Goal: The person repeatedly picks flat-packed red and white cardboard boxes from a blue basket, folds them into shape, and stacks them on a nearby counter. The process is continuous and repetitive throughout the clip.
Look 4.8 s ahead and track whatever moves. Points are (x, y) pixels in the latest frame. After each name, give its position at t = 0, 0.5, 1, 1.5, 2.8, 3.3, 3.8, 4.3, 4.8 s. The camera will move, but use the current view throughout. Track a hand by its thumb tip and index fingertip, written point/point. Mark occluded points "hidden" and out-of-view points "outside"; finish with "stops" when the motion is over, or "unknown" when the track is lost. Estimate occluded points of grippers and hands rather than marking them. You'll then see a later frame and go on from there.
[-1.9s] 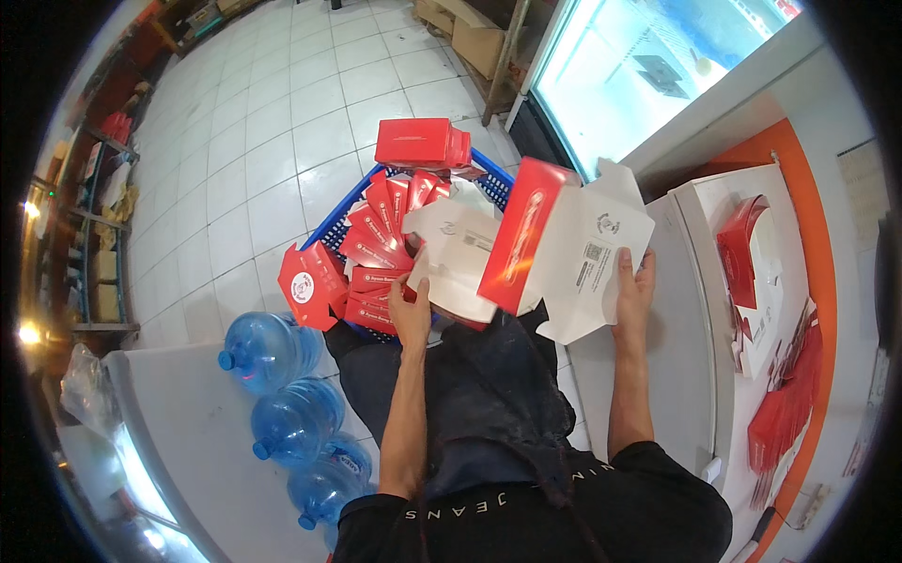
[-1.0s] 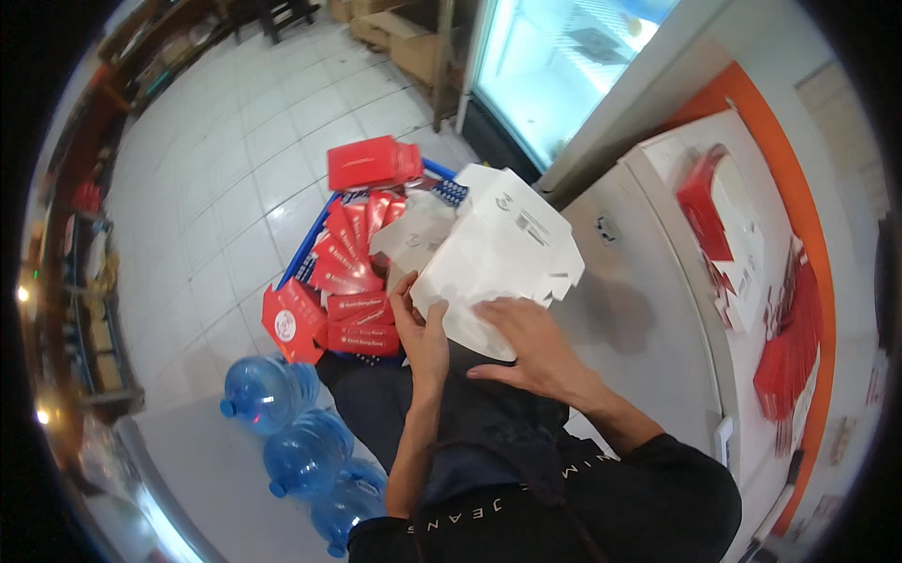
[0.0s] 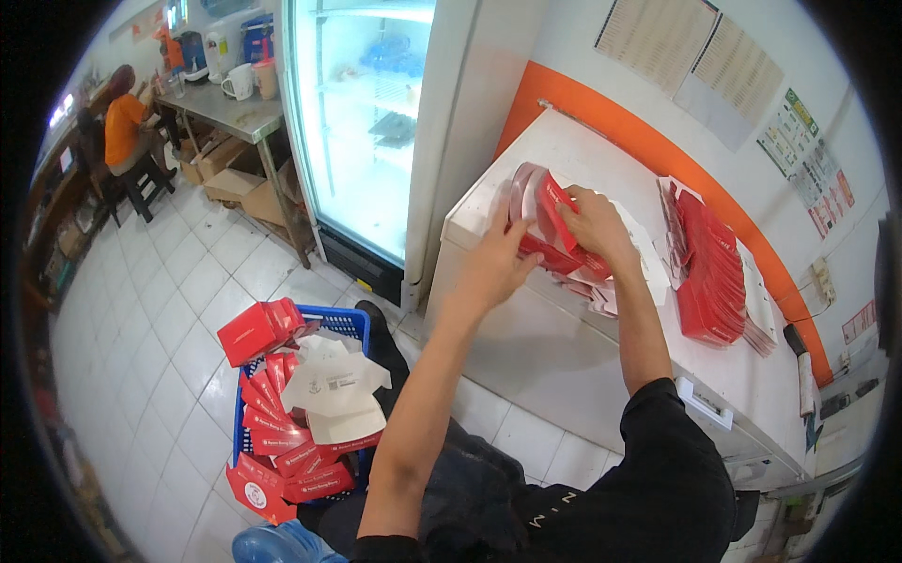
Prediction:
red and white cardboard box: (561, 218) (556, 201) (540, 208) (531, 233) (521, 256) (521, 256) (521, 256) hidden hidden
red and white cardboard box: (338, 391) (338, 391) (338, 391) (338, 391) (397, 417) (388, 235) (563, 210) (562, 214) (565, 233)
left hand: (533, 257)/(532, 211) (549, 309)/(554, 283) (461, 373)/(456, 351) (424, 399)/(419, 384) (361, 457)/(354, 446) (354, 438)/(302, 411) (459, 383)/(440, 347) (537, 284)/(538, 253) (530, 283)/(535, 250)
right hand: (565, 202)/(568, 194) (536, 249)/(552, 238) (528, 273)/(547, 256) (560, 252)/(550, 234) (410, 419)/(412, 394) (467, 309)/(433, 300) (610, 248)/(603, 241) (575, 267)/(578, 265) (545, 232)/(549, 202)

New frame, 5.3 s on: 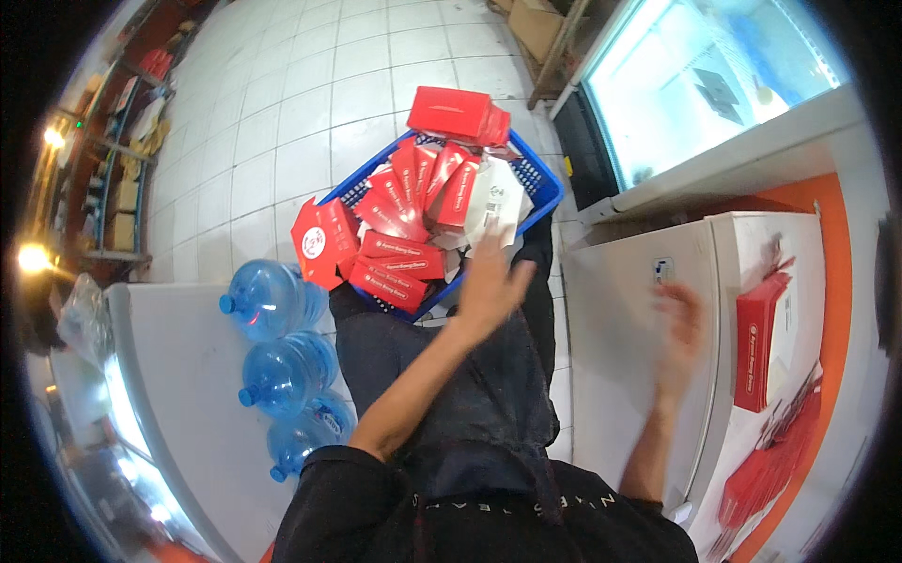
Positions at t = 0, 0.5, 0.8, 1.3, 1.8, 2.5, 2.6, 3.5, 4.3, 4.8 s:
red and white cardboard box: (479, 197) (490, 196) (493, 236) (525, 205) (535, 292) (537, 274) (541, 273) (540, 309) (817, 308) (656, 238)
red and white cardboard box: hidden hidden (472, 175) (499, 180) (527, 185) stops
left hand: (529, 265)/(508, 227) (414, 297)/(377, 273) (419, 242)/(411, 240) (444, 187)/(442, 193) (478, 320)/(486, 281) (470, 284)/(466, 242) (531, 311)/(520, 265) (530, 405)/(547, 393) (547, 336)/(558, 317) (592, 294)/(585, 237)
right hand: (668, 303)/(671, 286) (473, 200)/(483, 195) (486, 290)/(487, 277) (518, 279)/(514, 258) (513, 302)/(535, 261) (573, 292)/(579, 287) (578, 295)/(579, 296) (511, 367)/(513, 366) (815, 438)/(831, 416) (675, 387)/(711, 375)

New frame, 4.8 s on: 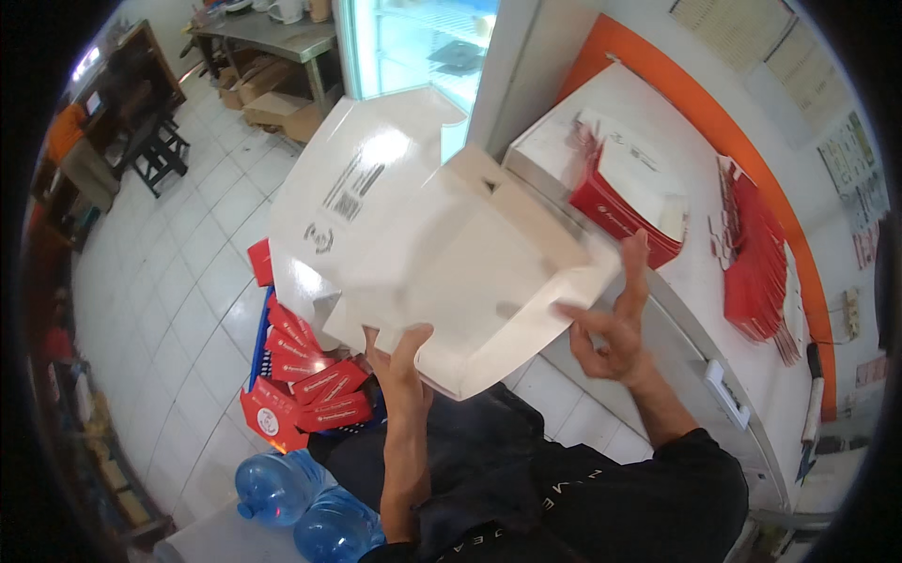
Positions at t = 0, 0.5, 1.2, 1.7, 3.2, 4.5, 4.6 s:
red and white cardboard box: (437, 246) (379, 347) (390, 362) (389, 369) (670, 120) (640, 162) (641, 163)
left hand: (428, 326)/(399, 289) (379, 393)/(348, 387) (417, 356)/(429, 340) (423, 354)/(448, 347) (561, 305)/(553, 232) (631, 254)/(657, 239) (630, 254)/(656, 239)
right hand: (561, 325)/(562, 298) (465, 353)/(435, 332) (459, 381)/(444, 362) (460, 363)/(452, 335) (660, 198)/(664, 190) (655, 196)/(655, 190) (654, 193)/(654, 188)

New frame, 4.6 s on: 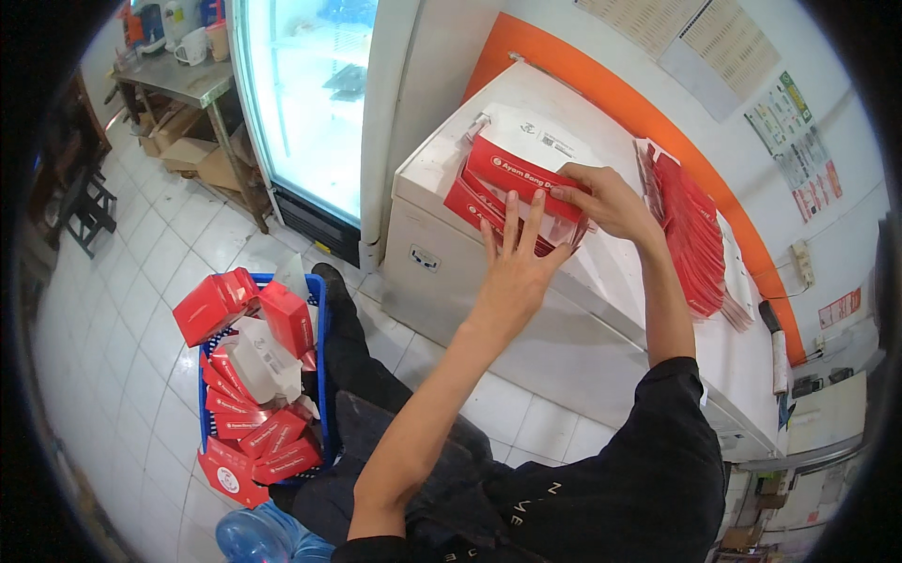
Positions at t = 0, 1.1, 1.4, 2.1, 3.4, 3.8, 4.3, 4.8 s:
red and white cardboard box: (533, 169) (518, 196) (496, 173) (516, 186) (516, 186) (516, 186) (516, 186) hidden
red and white cardboard box: (286, 315) (286, 315) (286, 315) (283, 375) (342, 404) (396, 231) (538, 132) (532, 156)
left hand: (539, 265)/(567, 244) (448, 318)/(427, 279) (308, 423)/(289, 411) (284, 457)/(269, 453) (295, 413)/(311, 404) (343, 334)/(355, 312) (514, 235)/(519, 195) (533, 231)/(542, 188)
right hand: (557, 196)/(559, 189) (519, 202)/(527, 183) (493, 195)/(500, 166) (322, 435)/(314, 427) (426, 429)/(401, 436) (524, 291)/(489, 285) (544, 156)/(549, 147) (516, 153)/(516, 146)

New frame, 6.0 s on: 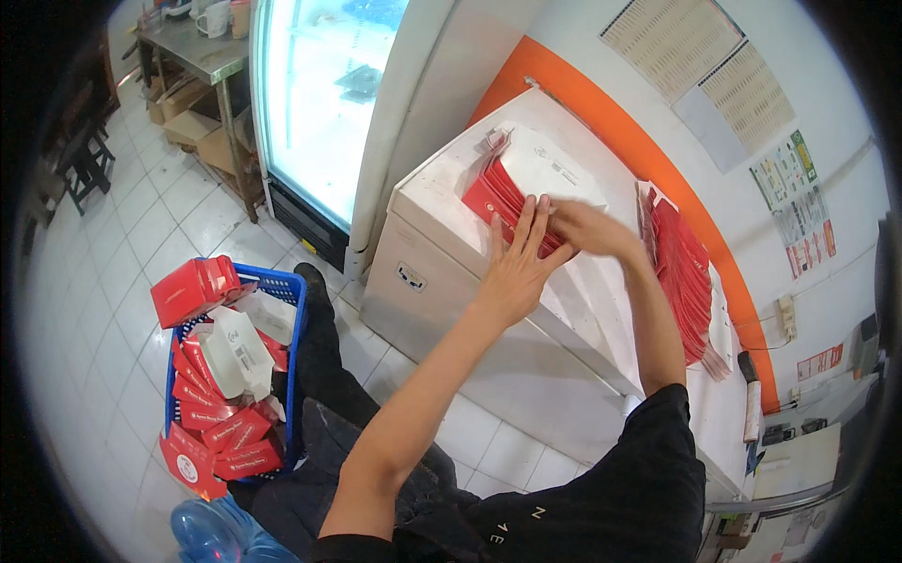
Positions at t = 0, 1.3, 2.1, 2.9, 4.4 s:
red and white cardboard box: (543, 183) (519, 216) stops
red and white cardboard box with round logo: (193, 462) (201, 456) (244, 387) (330, 430) (578, 132)
left hand: (536, 266)/(569, 242) (209, 482)/(221, 495) (247, 444)/(208, 451) (299, 442)/(299, 426) (474, 279)/(472, 222)
right hand: (545, 215)/(541, 210) (320, 393)/(298, 366) (283, 357)/(283, 353) (356, 421)/(309, 384) (554, 201)/(555, 192)

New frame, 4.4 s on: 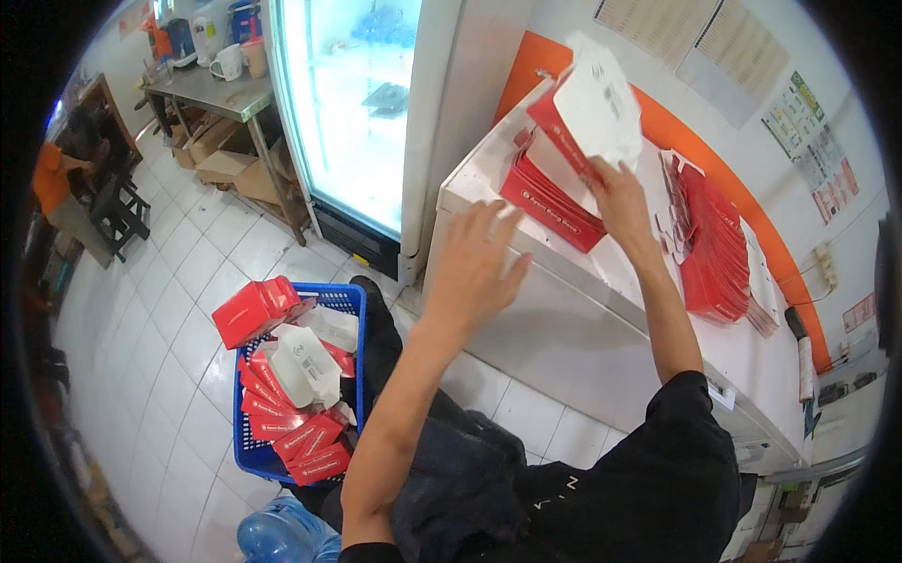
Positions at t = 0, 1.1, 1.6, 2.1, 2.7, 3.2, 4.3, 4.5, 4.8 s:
red and white cardboard box with round logo: (589, 113) (571, 189) (587, 202) (561, 202) stops
red and white cardboard box: (244, 314) (244, 314) (244, 314) (244, 314) (253, 324) (330, 409) (364, 332) (380, 357) (403, 385)
red and white cardboard box: hidden hidden hidden hidden hidden (346, 446) (312, 371) stops
left hand: (521, 255)/(512, 204) (550, 237)/(551, 183) (478, 315)/(460, 272) (321, 417)/(290, 409) (335, 477)/(308, 477) (297, 430)/(303, 411) (330, 398)/(330, 402) (348, 410)/(337, 400) (390, 438)/(371, 405)
right hand: (580, 178)/(580, 170) (557, 179)/(552, 191) (584, 152)/(584, 132) (315, 322)/(306, 271) (291, 333)/(247, 301) (394, 438)/(359, 406) (387, 391)/(378, 381) (397, 431)/(383, 425) (391, 405)/(373, 371)

